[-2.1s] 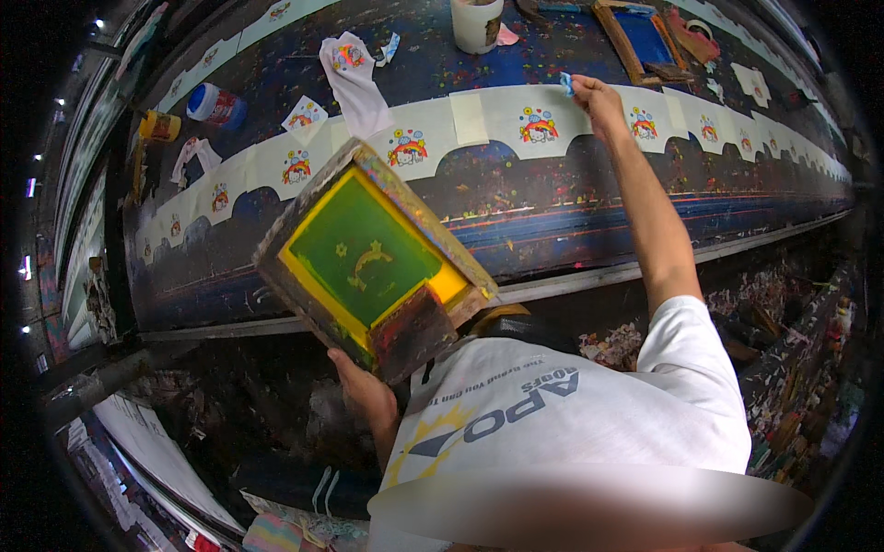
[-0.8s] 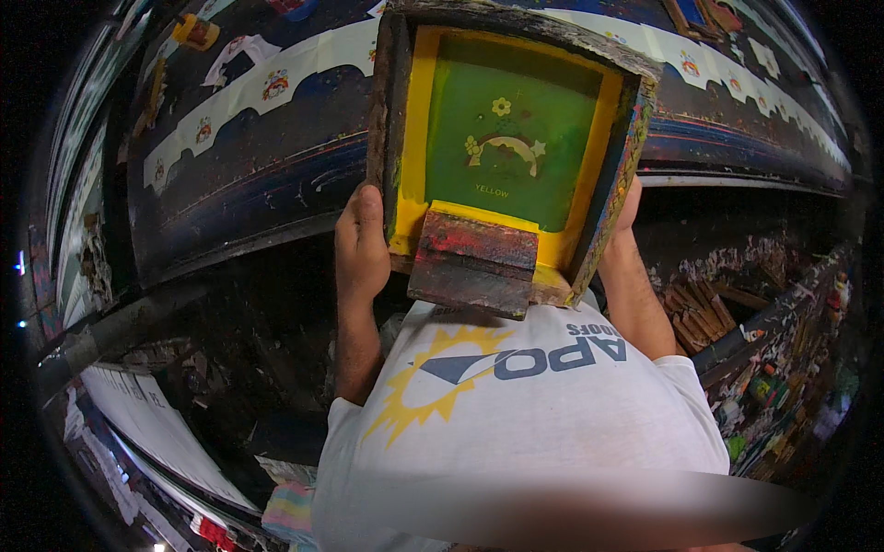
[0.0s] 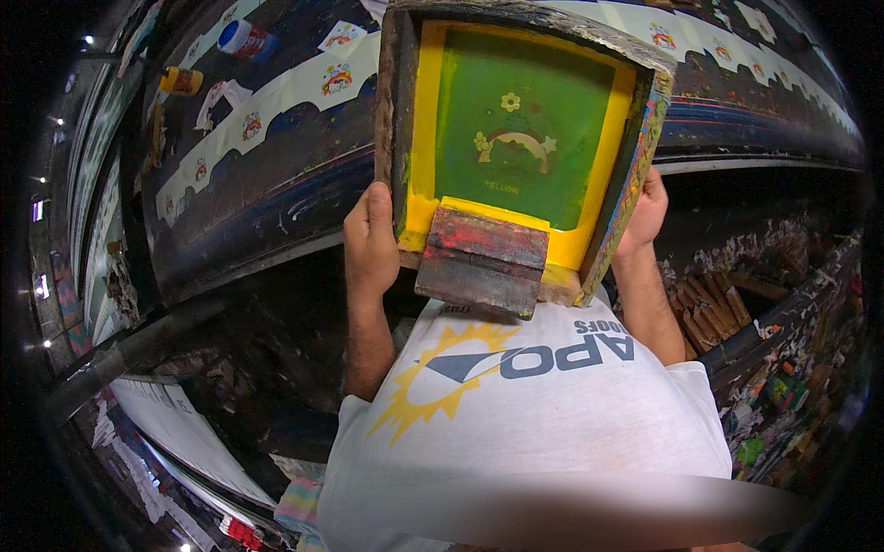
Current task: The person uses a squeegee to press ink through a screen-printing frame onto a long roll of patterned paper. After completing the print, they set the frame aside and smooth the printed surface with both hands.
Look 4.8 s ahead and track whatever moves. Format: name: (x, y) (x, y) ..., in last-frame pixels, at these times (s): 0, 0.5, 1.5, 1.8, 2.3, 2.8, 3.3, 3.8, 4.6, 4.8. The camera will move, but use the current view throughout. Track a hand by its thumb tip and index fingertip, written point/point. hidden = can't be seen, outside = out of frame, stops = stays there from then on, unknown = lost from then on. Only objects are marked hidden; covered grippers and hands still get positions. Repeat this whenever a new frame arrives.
wooden printing screen with green mesh and squeegee: (519, 146) (526, 146) (516, 154) (515, 157) (518, 151) (518, 150) (522, 153) (494, 154) (496, 157) (499, 159)
left hand: (371, 182)/(398, 200) (383, 181)/(403, 208) (377, 199)/(407, 214) (381, 202)/(407, 216) (384, 201)/(411, 209) (383, 198)/(410, 209) (386, 196)/(411, 209) (393, 198)/(407, 198) (389, 201)/(409, 209) (390, 201)/(410, 211)

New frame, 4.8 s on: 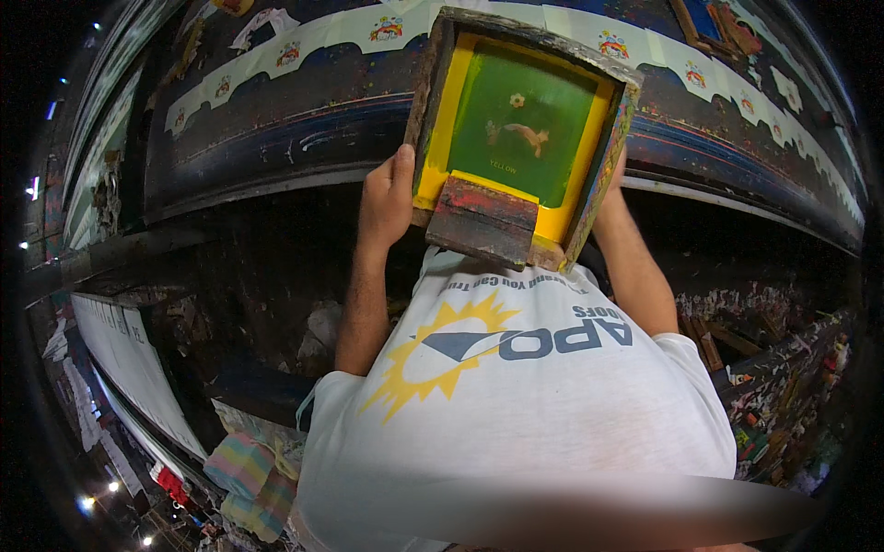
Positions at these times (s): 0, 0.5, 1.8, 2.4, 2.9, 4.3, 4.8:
small blue and white rag: hidden hidden hidden hidden hidden (637, 167) (496, 104)
left hand: (405, 146)/(420, 167) (404, 148)/(418, 166) (405, 162)/(420, 177) (407, 155)/(423, 172) (403, 150)/(419, 164) (413, 142)/(420, 159) (423, 137)/(428, 135)

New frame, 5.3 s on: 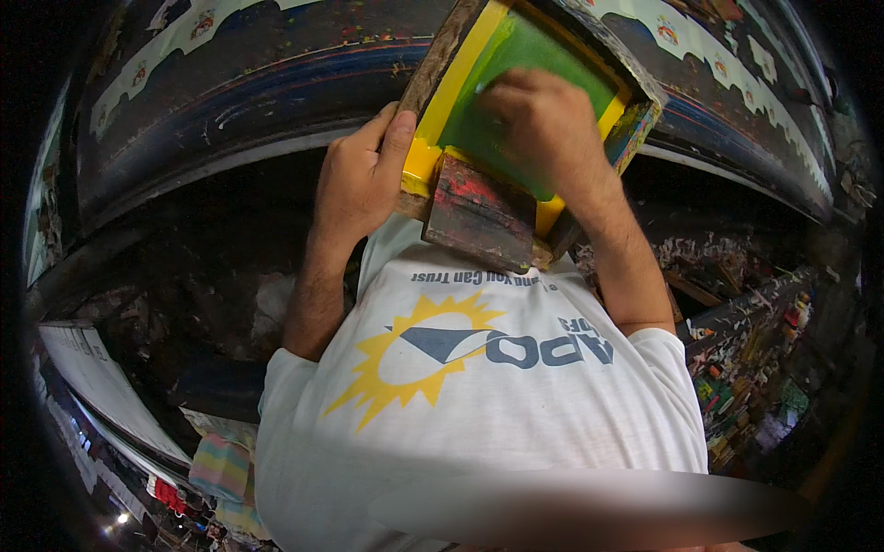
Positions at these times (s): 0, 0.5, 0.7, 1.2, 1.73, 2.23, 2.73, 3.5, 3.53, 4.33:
wooden printing screen with green mesh and squeegee: (522, 121) (520, 110) (514, 104) (494, 100) (475, 111) (475, 126) (467, 119) (450, 135) (450, 136) (448, 125)
small blue and white rag: (482, 88) (468, 79) (462, 76) (446, 66) (434, 79) (424, 92) (413, 104) (392, 110) (392, 112) (567, 98)
left hand: (408, 116)/(407, 110) (408, 103)/(411, 99) (403, 93)/(407, 88) (379, 88)/(384, 84) (369, 106)/(380, 103) (371, 120)/(376, 107) (359, 130)/(370, 119) (339, 144)/(349, 132) (339, 144)/(348, 133) (323, 140)/(337, 144)
right hand: (512, 125)/(501, 107) (500, 86)/(490, 71) (520, 45)/(513, 29) (475, 74)/(463, 57) (485, 48)/(474, 26) (481, 64)/(468, 45) (441, 118)/(425, 108) (433, 109)/(417, 94) (421, 127)/(405, 113) (580, 113)/(581, 96)

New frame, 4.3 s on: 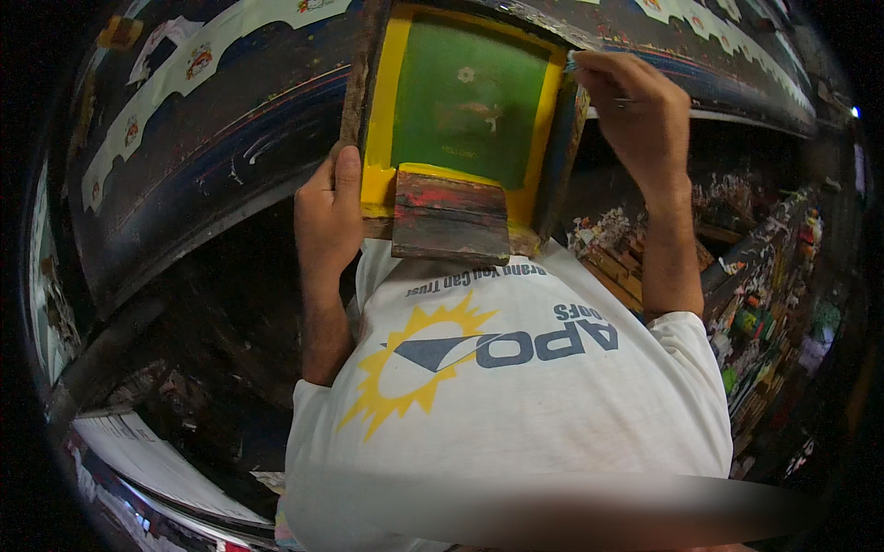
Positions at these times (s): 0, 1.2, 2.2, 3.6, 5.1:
wooden printing screen with green mesh and squeegee: (467, 113) (479, 116) (472, 120) (502, 122) (573, 83)
small blue and white rag: (570, 63) hidden hidden (546, 125) (601, 76)
left hand: (352, 148)/(361, 155) (365, 142)/(370, 147) (362, 147)/(366, 148) (393, 117)/(396, 115) (488, 78)/(469, 78)
right hand: (584, 74)/(581, 59) (555, 130)/(542, 115) (547, 151)/(530, 142) (561, 162)/(548, 133) (623, 97)/(602, 77)

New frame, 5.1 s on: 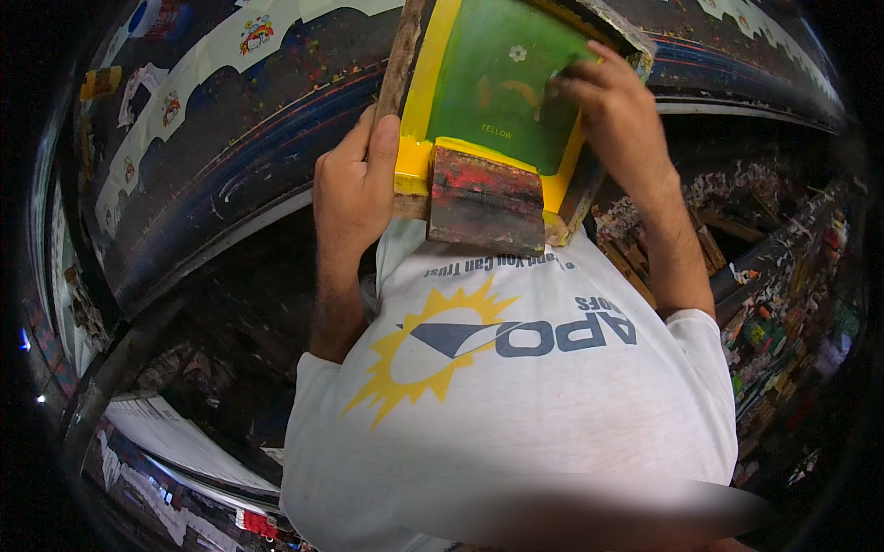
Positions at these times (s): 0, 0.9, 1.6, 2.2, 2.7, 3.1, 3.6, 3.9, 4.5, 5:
wooden printing screen with green mesh and squeegee: (508, 97) (495, 93) (480, 97) (456, 116) (444, 122) (445, 131) (452, 136) (460, 131) (480, 122) (475, 134)
small blue and white rag: (555, 79) (518, 54) (459, 92) (524, 130) hidden hidden hidden hidden hidden hidden
left hand: (392, 117)/(392, 108) (387, 115)/(378, 104) (358, 126)/(363, 117) (333, 156)/(345, 141) (315, 165)/(334, 156) (316, 166)/(337, 168) (317, 169)/(336, 171) (321, 165)/(342, 150) (346, 139)/(369, 138) (340, 145)/(362, 150)
right hand: (586, 101)/(555, 80) (536, 78)/(527, 65) (486, 129)/(466, 117) (554, 157)/(529, 141) (533, 122)/(514, 103) (486, 127)/(471, 107) (475, 137)/(460, 119) (481, 133)/(467, 116) (504, 116)/(491, 97) (488, 129)/(475, 111)

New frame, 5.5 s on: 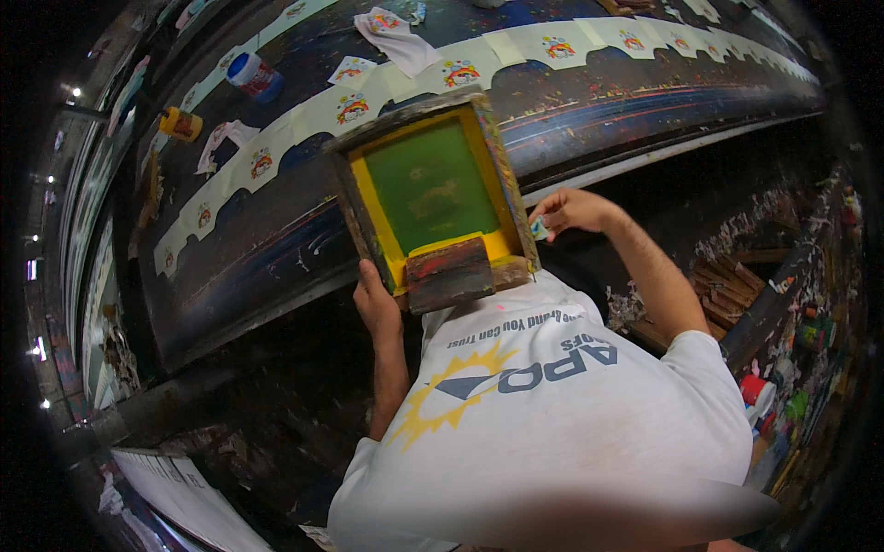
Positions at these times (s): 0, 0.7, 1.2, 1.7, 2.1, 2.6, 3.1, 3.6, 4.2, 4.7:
wooden printing screen with green mesh and squeegee: (431, 196) (399, 191) (486, 127) (584, 59) (578, 11) (555, 4) (583, 20) (624, 48) outside outside
small blue and white rag: (539, 229) (456, 82) stops
white plastic jar: hidden outside outside outside outside outside outside outside outside (304, 38)
left hand: (362, 262)/(384, 258) (348, 269)/(366, 268) (405, 184)/(420, 187) (522, 106)/(509, 112) (538, 148)/(529, 152) (537, 167)/(529, 171) (512, 89)/(475, 77) outside (390, 17)/outside (321, 51)/(264, 63)
right hand: (543, 227)/(530, 226) (499, 174)/(477, 180) (574, 196)/(549, 175) (644, 113)/(625, 104) (629, 44)/(613, 43) (600, 32)/(586, 32) (634, 55)/(618, 51) (679, 102)/(664, 95) (540, 29)/(532, 26) (489, 17)/(487, 17)

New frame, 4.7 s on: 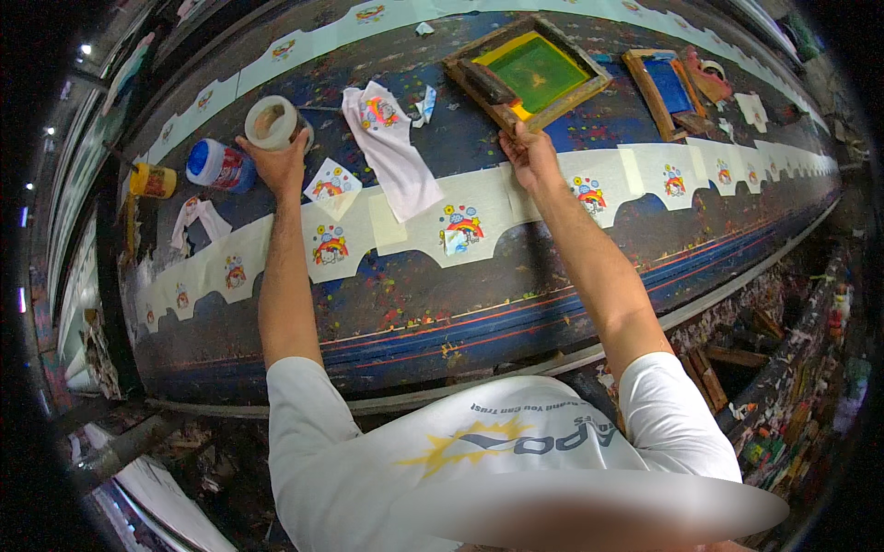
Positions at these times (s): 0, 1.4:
left hand: (304, 130)/(235, 140) (388, 146)/(383, 138)
right hand: (516, 120)/(514, 115) (669, 316)/(660, 307)

